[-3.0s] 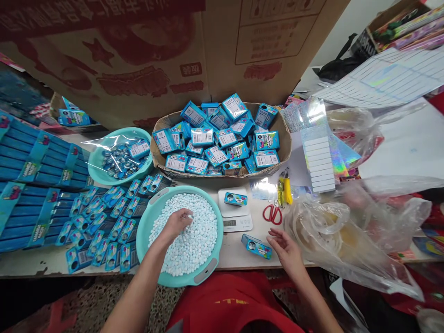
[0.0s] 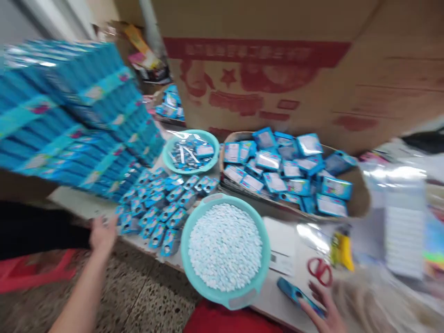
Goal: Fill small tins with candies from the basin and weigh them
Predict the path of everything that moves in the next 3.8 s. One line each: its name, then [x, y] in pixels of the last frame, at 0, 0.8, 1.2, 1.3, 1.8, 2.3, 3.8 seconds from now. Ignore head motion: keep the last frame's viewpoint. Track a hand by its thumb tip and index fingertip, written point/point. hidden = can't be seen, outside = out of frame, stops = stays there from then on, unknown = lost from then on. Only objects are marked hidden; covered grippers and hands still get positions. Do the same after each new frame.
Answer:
blue candy tin: [105, 222] [133, 212] stops
blue candy tin: [298, 296] [291, 232] stops
left hand: [120, 215]/[113, 214] [242, 235]/[238, 239] [234, 210]/[232, 218] [236, 210]/[233, 216] [245, 219]/[241, 222] [234, 204]/[233, 214] [299, 238]/[292, 225]
right hand: [299, 300]/[306, 285] [290, 233]/[294, 227] [329, 280]/[328, 273] [326, 291]/[324, 284] [316, 292]/[313, 287] [314, 295]/[311, 291] [316, 291]/[312, 287]

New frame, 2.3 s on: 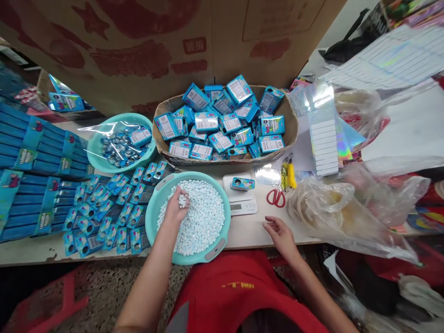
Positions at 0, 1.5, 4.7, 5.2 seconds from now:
left hand: [178, 184]/[181, 193] [244, 186]/[238, 177] unknown

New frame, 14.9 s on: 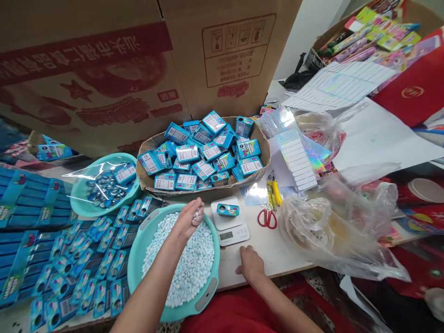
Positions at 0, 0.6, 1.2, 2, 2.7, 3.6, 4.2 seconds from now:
left hand: [205, 200]/[203, 206] [201, 222]/[199, 227] [223, 210]/[222, 211] [218, 207]/[218, 206] [204, 224]/[201, 224] [199, 221]/[199, 219] [184, 238]/[187, 238]

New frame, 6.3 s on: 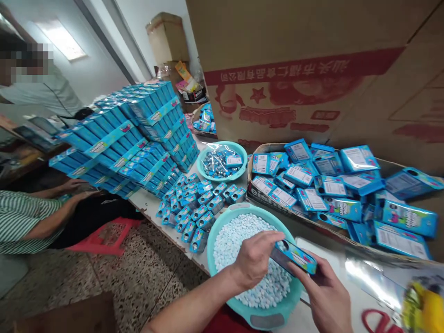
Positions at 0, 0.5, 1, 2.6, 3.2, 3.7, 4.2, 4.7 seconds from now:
blue candy tin: [294, 258] [251, 252] [164, 232] [162, 212] stops
blue candy tin: hidden hidden hidden hidden [297, 265] [292, 266] [272, 255] [268, 247]
left hand: [272, 245]/[287, 237] [254, 262]/[258, 243] [168, 235]/[164, 230] [250, 240]/[240, 230] [246, 228]/[250, 236] [249, 221]/[253, 229] [260, 215]/[260, 221] [258, 211]/[260, 223]
right hand: [293, 262]/[301, 252] [264, 261]/[269, 244] [289, 251]/[296, 250] unknown

